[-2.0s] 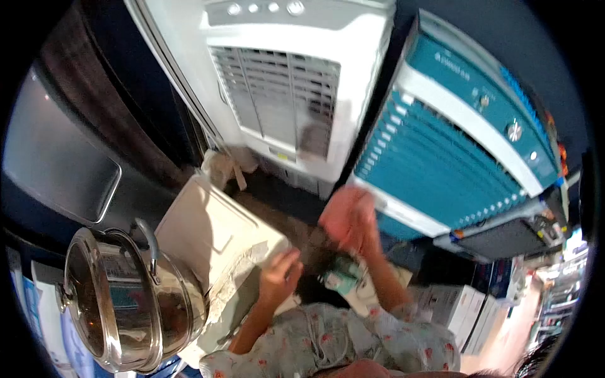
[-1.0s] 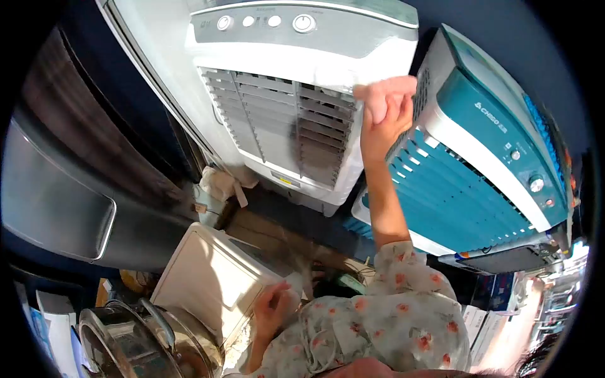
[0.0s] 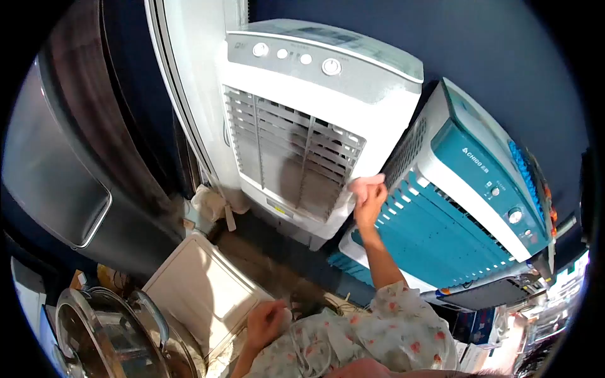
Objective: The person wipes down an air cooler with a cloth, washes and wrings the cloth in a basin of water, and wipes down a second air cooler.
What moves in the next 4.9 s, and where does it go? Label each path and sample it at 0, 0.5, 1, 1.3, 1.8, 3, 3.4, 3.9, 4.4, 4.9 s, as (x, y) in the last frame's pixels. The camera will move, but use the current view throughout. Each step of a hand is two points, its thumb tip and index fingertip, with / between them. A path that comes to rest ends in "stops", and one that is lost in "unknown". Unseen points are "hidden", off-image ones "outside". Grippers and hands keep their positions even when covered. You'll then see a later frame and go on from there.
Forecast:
pink cloth: (366, 186) (378, 154) (385, 110) (340, 98) (360, 112) (237, 68) (226, 66) (314, 102) (364, 230) (303, 250)
left hand: (281, 312)/(281, 303) (279, 313)/(280, 304) (277, 315)/(279, 306) (278, 314)/(279, 305) (276, 315)/(279, 307) (247, 300)/(243, 293) (246, 301)/(244, 296) (243, 303)/(244, 300) (286, 297)/(284, 283) (289, 244)/(282, 233)
right hand: (362, 194)/(373, 181) (379, 164)/(389, 149) (384, 122)/(381, 98) (337, 111)/(326, 95) (354, 125)/(347, 110) (222, 70)/(221, 66) (211, 77)/(210, 75) (306, 114)/(295, 100) (373, 218)/(362, 205) (313, 230)/(296, 235)

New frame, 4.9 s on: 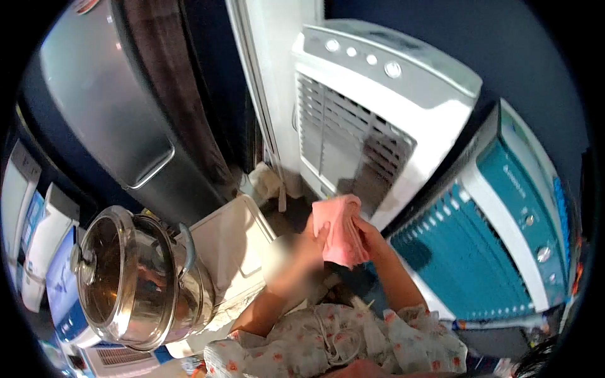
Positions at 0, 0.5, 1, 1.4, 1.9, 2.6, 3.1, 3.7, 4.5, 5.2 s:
pink cloth: (339, 230) (356, 237) (354, 132) (327, 79) (294, 60) (394, 115) (437, 135) (430, 133) (457, 123) (387, 152)
left hand: (328, 218)/(325, 209) (344, 227)/(344, 210) (354, 131)/(340, 117) (324, 82)/(319, 75) (295, 66)/(291, 59) (394, 125)/(399, 111) (432, 153)/(436, 132) (397, 133)/(395, 119) (401, 146)/(400, 136) (398, 163)/(394, 151)
right hand: (353, 214)/(338, 216) (368, 236)/(370, 227) (426, 177)/(424, 163) (437, 119)/(435, 106) (436, 119)/(433, 107) (436, 121)/(433, 110) (452, 133)/(445, 122) (427, 151)/(433, 135) (458, 133)/(459, 112) (401, 160)/(400, 142)

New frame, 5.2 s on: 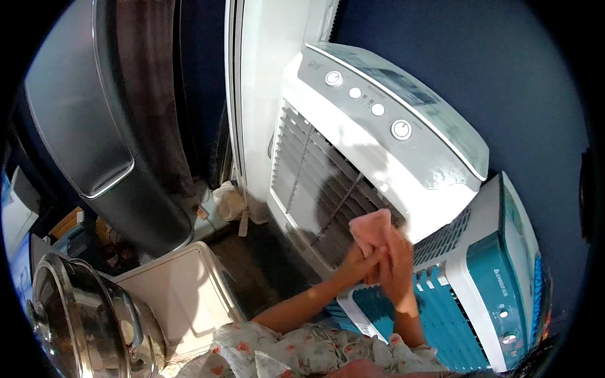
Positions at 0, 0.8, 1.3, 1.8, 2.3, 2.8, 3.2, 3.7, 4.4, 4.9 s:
pink cloth: (372, 233) (330, 159) (321, 151) (276, 115) (280, 145) (373, 205) (376, 208) (342, 219) (352, 204) (314, 178)
left hand: (382, 248)/(378, 228) (328, 171)/(336, 156) (329, 166)/(331, 146) (278, 125)/(279, 113) (283, 144)/(281, 140) (373, 221)/(382, 196) (379, 220)/(382, 202) (342, 220)/(345, 200) (361, 218)/(362, 200) (316, 186)/(319, 172)
right hand: (387, 250)/(391, 228) (453, 191)/(460, 176) stops

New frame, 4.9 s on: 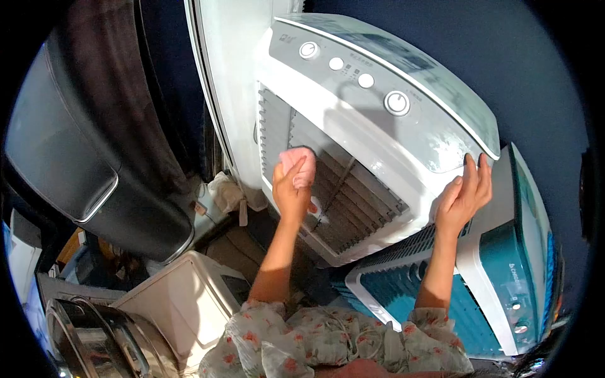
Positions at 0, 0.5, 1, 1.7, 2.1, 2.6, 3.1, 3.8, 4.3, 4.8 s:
pink cloth: (300, 168) (327, 172) (267, 126) (255, 136) (266, 123) (264, 138) (289, 149) (340, 204) (344, 210) (336, 216)
left hand: (304, 177)/(305, 160) (329, 176)/(331, 157) (269, 133)/(272, 117) (259, 140)/(261, 124) (269, 132)/(274, 117) (265, 147)/(269, 130) (292, 162)/(295, 143) (339, 214)/(343, 196) (357, 225)/(359, 203) (343, 225)/(345, 206)

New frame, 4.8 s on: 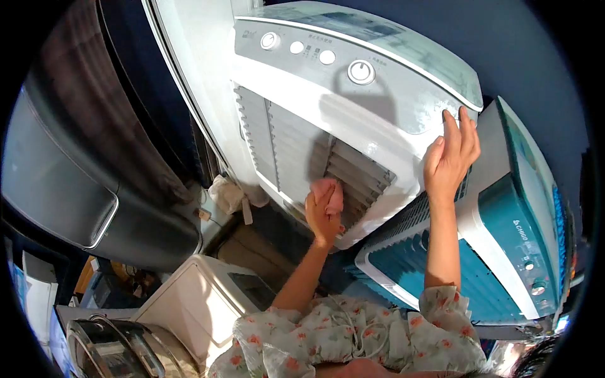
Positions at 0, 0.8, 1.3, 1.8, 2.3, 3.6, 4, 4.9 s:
pink cloth: (328, 197) (358, 213) (300, 169) (312, 178) (256, 147) (264, 151) (244, 135) (271, 160)
left hand: (337, 205)/(335, 185) (359, 219)/(361, 202) (300, 176)/(304, 158) (310, 175)/(311, 168) (257, 153)/(259, 138) (263, 152)/(264, 143) (245, 135)/(245, 127) (270, 169)/(272, 153)

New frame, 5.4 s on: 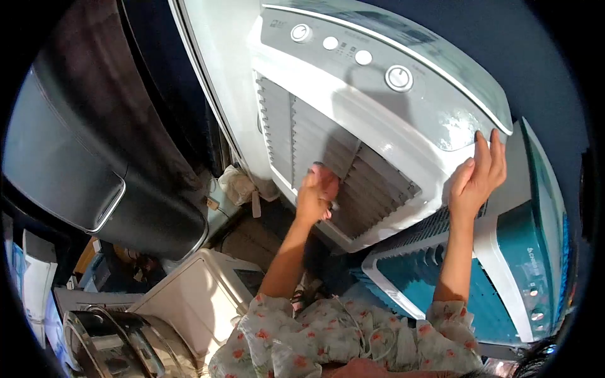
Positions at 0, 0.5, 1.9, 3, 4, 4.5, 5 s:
pink cloth: (324, 183) (324, 196) (315, 181) (280, 155) (285, 167) (319, 200) (355, 224)
left hand: (323, 189)/(324, 171) (330, 203)/(332, 189) (323, 187)/(325, 176) (282, 159)/(285, 147) (289, 174)/(291, 162) (324, 204)/(324, 199) (359, 231)/(359, 214)

